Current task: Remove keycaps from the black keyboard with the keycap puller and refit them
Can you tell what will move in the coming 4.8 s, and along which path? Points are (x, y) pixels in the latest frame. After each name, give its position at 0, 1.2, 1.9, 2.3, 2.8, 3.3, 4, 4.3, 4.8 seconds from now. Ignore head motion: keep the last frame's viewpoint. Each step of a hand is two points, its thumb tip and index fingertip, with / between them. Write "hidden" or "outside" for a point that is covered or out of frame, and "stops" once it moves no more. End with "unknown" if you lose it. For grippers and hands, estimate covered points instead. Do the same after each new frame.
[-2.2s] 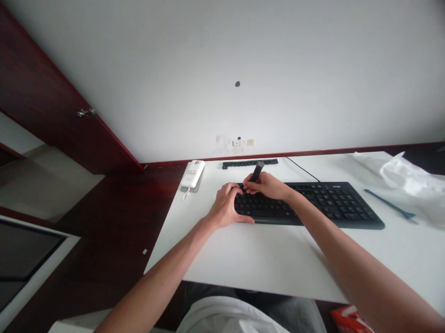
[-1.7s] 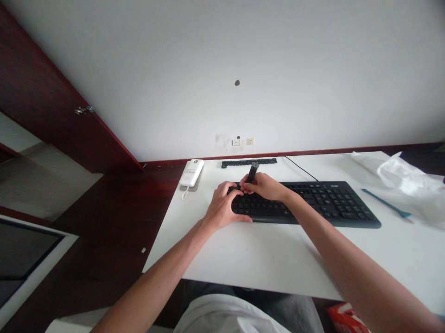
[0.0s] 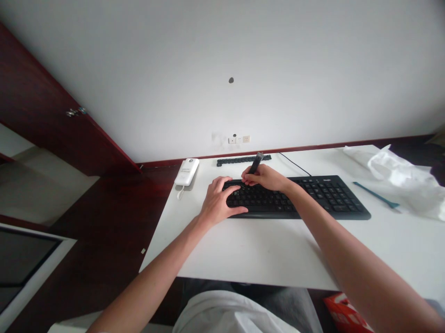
black pen-shaped keycap puller: (254, 166) (246, 170) (252, 171) (256, 170) (254, 172) (258, 165) (255, 166) (254, 167) (253, 171)
left hand: (248, 210)/(242, 189) (252, 212)/(241, 193) (249, 209)/(246, 193) (249, 209)/(245, 193) (248, 208)/(245, 193) (249, 208)/(245, 190) (256, 212)/(250, 191) stops
right hand: (243, 178)/(243, 179) (240, 184)/(240, 188) (244, 186)/(243, 188) (246, 185)/(244, 186) (246, 188)/(244, 189) (247, 176)/(247, 178) (246, 181)/(246, 183) (246, 183)/(245, 185) (248, 187)/(246, 189)

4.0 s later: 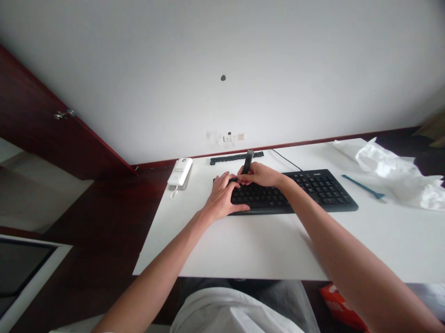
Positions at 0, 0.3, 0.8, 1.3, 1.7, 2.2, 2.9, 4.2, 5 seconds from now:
black pen-shaped keycap puller: (247, 164) (245, 165) (244, 168) (249, 167) (247, 169) (253, 170) (256, 158) (252, 174) (261, 170)
right hand: (238, 179)/(238, 181) (238, 181)/(238, 183) (240, 185)/(239, 186) (241, 183)/(240, 184) (241, 184)/(239, 186) (245, 186)/(243, 187) (245, 173)/(245, 173) (243, 184)/(245, 188) (249, 184)/(247, 185)

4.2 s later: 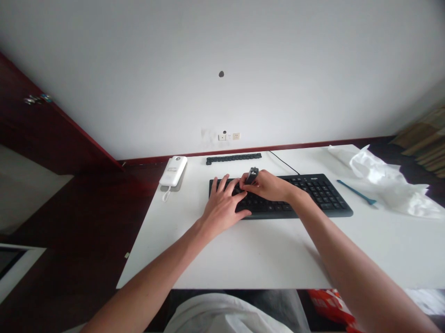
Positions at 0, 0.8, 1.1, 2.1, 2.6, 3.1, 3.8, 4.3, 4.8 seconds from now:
black pen-shaped keycap puller: (251, 177) (261, 173) (263, 168) (260, 167) (255, 180) (266, 172) (268, 163) (265, 165) (264, 166)
left hand: (250, 213)/(248, 195) (250, 212)/(248, 193) (250, 212)/(247, 191) (256, 213)/(251, 191) (256, 212)/(253, 193) (256, 212)/(254, 193) (263, 213)/(257, 191) (263, 212)/(257, 192) (263, 211)/(261, 189)
right hand: (242, 187)/(243, 191) (248, 188)/(246, 188) (249, 181)/(248, 181) (250, 183)/(249, 185) (249, 187)/(248, 191) (254, 187)/(252, 188) (256, 179)/(257, 180) (253, 181)/(255, 182) (254, 183)/(253, 185)

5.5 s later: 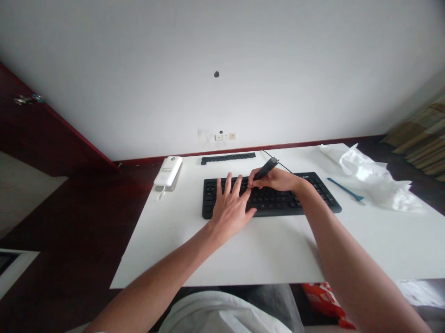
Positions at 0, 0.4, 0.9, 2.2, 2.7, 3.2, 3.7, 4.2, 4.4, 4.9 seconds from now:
black pen-shaped keycap puller: (265, 169) (268, 160) (266, 164) (264, 165) (265, 164) (262, 166) (261, 174) (272, 169) (270, 166) (272, 163)
left hand: (256, 209)/(252, 189) (257, 209)/(252, 188) (262, 212)/(254, 190) (264, 212)/(254, 189) (263, 211)/(255, 190) (262, 210)/(258, 188) (262, 208)/(257, 189) (261, 209)/(259, 189) (261, 209)/(257, 189) (264, 213)/(258, 188)
right hand: (252, 185)/(250, 186) (254, 176)/(254, 176) (254, 179)/(253, 180) (252, 181)/(252, 183) (253, 182)/(252, 181) (253, 183)/(250, 181) (254, 187)/(252, 188) (259, 186)/(256, 185) (258, 182)/(255, 180) (262, 181)/(260, 180)

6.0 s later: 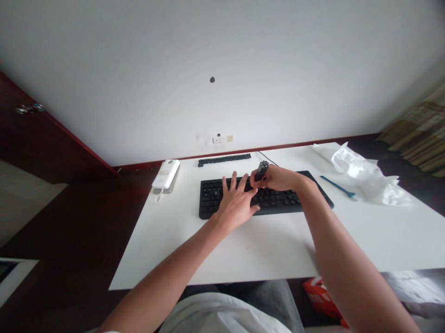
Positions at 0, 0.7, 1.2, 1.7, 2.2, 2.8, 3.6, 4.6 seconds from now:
black pen-shaped keycap puller: (261, 171) (271, 159) (269, 162) (269, 163) (265, 169) (276, 167) (289, 165) (275, 176)
left hand: (259, 208)/(258, 191) (261, 208)/(259, 186) (266, 210)/(259, 188) (266, 210)/(259, 188) (265, 209)/(263, 189) (265, 209)/(263, 189) (272, 209)/(263, 188) (273, 208)/(270, 190)
right hand: (256, 187)/(255, 187) (260, 177)/(261, 176) (261, 181)/(259, 181) (260, 183)/(259, 181) (261, 186)/(260, 186) (265, 185)/(262, 184) (272, 177)/(270, 176) (267, 184)/(264, 187)

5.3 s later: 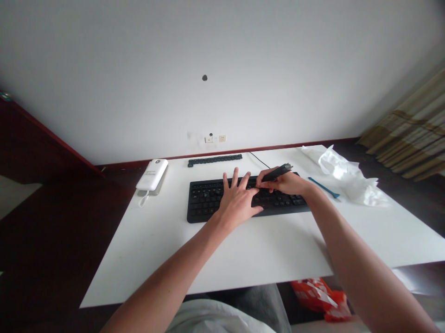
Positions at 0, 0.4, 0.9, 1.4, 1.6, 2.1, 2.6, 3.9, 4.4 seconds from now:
black pen-shaped keycap puller: (276, 173) (282, 164) (277, 166) (275, 168) (271, 174) (281, 170) (287, 163) (280, 167) (289, 168)
left hand: (262, 209)/(259, 192) (263, 210)/(258, 188) (267, 211)/(259, 188) (265, 209)/(265, 187) (265, 210)/(263, 192) (265, 209)/(263, 192) (275, 209)/(267, 189) (275, 208)/(272, 191) (275, 207)/(270, 190)
right hand: (260, 186)/(259, 187) (264, 178)/(264, 178) (263, 181)/(262, 181) (263, 184)/(262, 184) (263, 186)/(261, 187) (266, 184)/(262, 185) (273, 177)/(272, 177) (271, 184)/(269, 184) (275, 185)/(273, 184)

